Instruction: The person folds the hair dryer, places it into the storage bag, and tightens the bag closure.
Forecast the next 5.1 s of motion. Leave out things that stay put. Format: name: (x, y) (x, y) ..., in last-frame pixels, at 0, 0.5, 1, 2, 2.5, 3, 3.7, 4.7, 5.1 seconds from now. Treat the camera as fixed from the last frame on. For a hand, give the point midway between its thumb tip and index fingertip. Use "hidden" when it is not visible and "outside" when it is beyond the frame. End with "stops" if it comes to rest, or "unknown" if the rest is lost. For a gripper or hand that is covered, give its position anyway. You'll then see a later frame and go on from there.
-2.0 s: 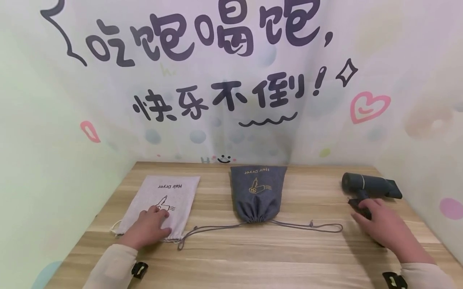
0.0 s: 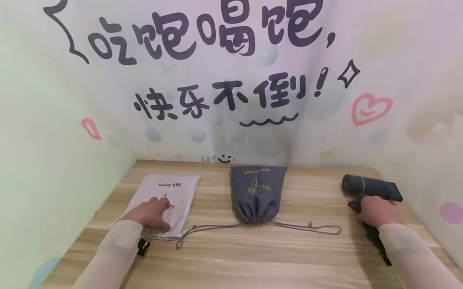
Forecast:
dark teal folding hair dryer: (365, 189) (365, 190) (359, 187) (347, 183) (334, 184) (324, 188) (310, 191) (283, 191) (275, 194)

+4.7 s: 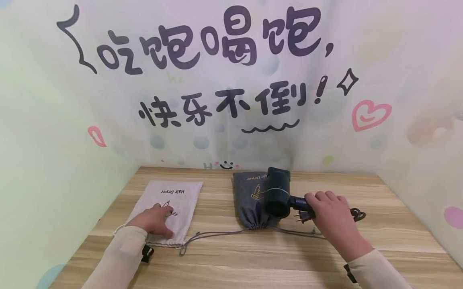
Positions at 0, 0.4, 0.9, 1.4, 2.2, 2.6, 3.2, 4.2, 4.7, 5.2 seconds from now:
dark teal folding hair dryer: (287, 197) (278, 199) (272, 202) (268, 204) (261, 202) (259, 202) (259, 202) (260, 205) stops
left hand: (173, 223) (173, 223) (173, 223) (183, 208) (251, 208) (263, 215) stops
right hand: (306, 209) (300, 210) (295, 211) (291, 212) (286, 211) (283, 211) (283, 213) stops

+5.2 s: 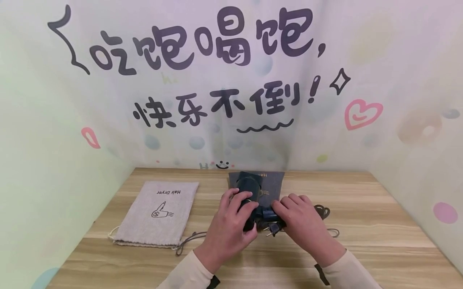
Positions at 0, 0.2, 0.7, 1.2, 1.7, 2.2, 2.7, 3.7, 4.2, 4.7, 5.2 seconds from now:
dark teal folding hair dryer: (256, 206) (256, 205) (255, 205) (255, 206) (257, 207) (258, 208) (259, 209) (260, 212) (260, 214) stops
left hand: (255, 214) (254, 214) (254, 215) (253, 216) (253, 218) (252, 220) (252, 222) (253, 227) (252, 230) (252, 232) (253, 234)
right hand: (277, 214) (276, 214) (275, 215) (274, 216) (275, 217) (273, 217) (271, 218) (269, 222) stops

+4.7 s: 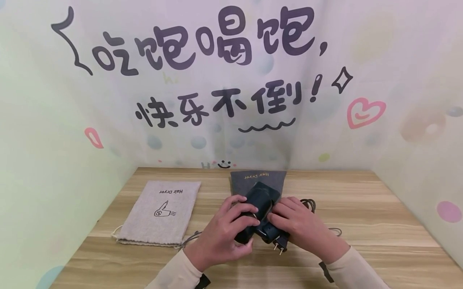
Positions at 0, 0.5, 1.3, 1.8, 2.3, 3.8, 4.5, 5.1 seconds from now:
dark teal folding hair dryer: (263, 214) (264, 215) (265, 217) (265, 218) (263, 217) (254, 219) (261, 215) (261, 213)
left hand: (254, 231) (255, 233) (255, 235) (257, 237) (252, 235) (237, 231) (184, 225) (154, 240)
right hand: (270, 223) (270, 223) (269, 225) (271, 224) (268, 222) (263, 234) (270, 230) (270, 228)

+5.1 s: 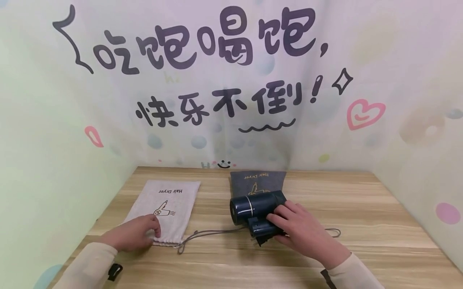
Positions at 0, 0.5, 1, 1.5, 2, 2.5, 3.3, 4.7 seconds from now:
dark teal folding hair dryer: (261, 214) (260, 214) (261, 214) (261, 214) (257, 215) (250, 217) (229, 226) (215, 221)
light gray drawstring bag: (161, 211) (162, 211) (164, 210) (174, 212) (179, 213) (179, 214) (179, 214) (175, 213)
left hand: (154, 240) (154, 220) (162, 217) (182, 217) (189, 217) (194, 216) (196, 216) (194, 212)
right hand: (269, 228) (269, 229) (269, 229) (268, 229) (265, 229) (258, 232) (233, 242) (215, 235)

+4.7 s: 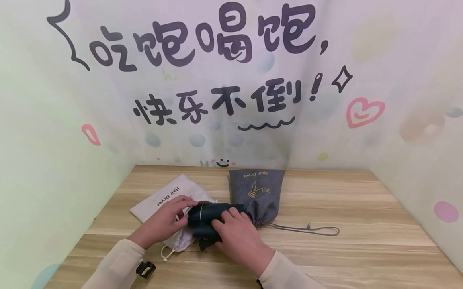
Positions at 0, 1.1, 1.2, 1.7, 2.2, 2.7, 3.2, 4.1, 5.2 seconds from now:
left hand: (193, 210) (196, 208) (197, 209) (194, 220) (201, 229) (202, 229) (199, 233) stops
right hand: (214, 234) (208, 226) (208, 226) (205, 233) (203, 203) (204, 208) (203, 208) (203, 208) (208, 209)

